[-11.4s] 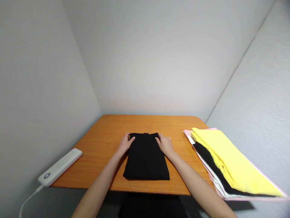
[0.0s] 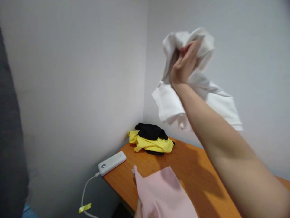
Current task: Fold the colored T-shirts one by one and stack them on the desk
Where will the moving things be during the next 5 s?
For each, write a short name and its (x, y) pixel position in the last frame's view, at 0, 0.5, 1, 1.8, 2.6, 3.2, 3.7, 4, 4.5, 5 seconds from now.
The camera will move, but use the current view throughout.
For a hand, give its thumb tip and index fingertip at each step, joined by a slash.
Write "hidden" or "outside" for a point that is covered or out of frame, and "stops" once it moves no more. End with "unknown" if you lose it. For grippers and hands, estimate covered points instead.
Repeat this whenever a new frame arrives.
white T-shirt: (197, 88) (145, 138) stops
pink T-shirt: (176, 201) outside outside outside outside hidden outside outside (219, 201) (217, 203)
right hand: (181, 52)/(178, 50) (149, 158)/(159, 155) outside unknown

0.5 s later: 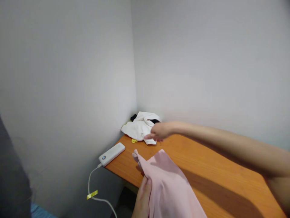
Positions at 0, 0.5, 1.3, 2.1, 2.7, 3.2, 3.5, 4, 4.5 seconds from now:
pink T-shirt: (170, 191) outside outside outside outside outside (226, 195) (205, 167) (204, 170)
left hand: (155, 182)/(155, 175) (208, 215)/(212, 208) outside outside (193, 208)/(187, 195) unknown
right hand: (145, 142)/(154, 138) outside outside outside unknown

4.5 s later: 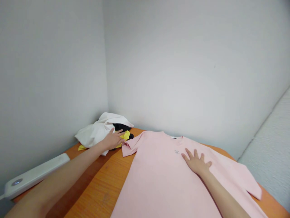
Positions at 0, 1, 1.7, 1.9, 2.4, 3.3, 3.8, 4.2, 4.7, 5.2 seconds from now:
pink T-shirt: (172, 182) (172, 182) (176, 186) (176, 186) (180, 197) stops
left hand: (124, 140)/(124, 141) (142, 139)/(142, 134) (155, 142)/(150, 136) (155, 142)/(150, 136) (156, 142)/(151, 136) (160, 148)/(160, 141) (159, 172)/(155, 156) (152, 168)/(148, 154) outside/(179, 207) (146, 215)/(143, 186)
right hand: (184, 154)/(187, 149) (207, 158)/(210, 153) (252, 172)/(253, 175) (257, 166)/(257, 168) (182, 152)/(186, 146) (197, 158)/(200, 150) (200, 190)/(202, 174) (227, 198)/(231, 184) outside/(174, 202) outside

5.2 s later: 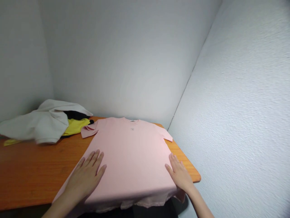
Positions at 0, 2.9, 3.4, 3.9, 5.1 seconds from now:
pink T-shirt: (131, 156) (121, 152) (115, 153) (120, 150) (117, 148)
left hand: (102, 167)/(101, 154) (102, 177)/(108, 165) (94, 181)/(101, 175) unknown
right hand: (165, 166)/(168, 156) (120, 108)/(122, 105) (112, 109)/(114, 109) (102, 120)/(105, 117) (99, 123)/(99, 122)

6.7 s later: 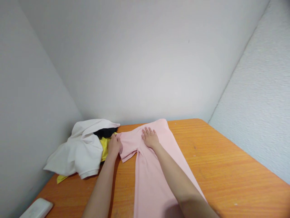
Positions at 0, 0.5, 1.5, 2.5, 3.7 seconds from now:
left hand: (118, 138)/(116, 136) (116, 140)/(117, 137) (138, 144)/(138, 137) (136, 142)/(138, 139) (148, 145)/(151, 142)
right hand: (142, 136)/(142, 130) (159, 128)/(162, 124) (161, 128)/(163, 123) (144, 153)/(144, 155) (160, 140)/(162, 134)

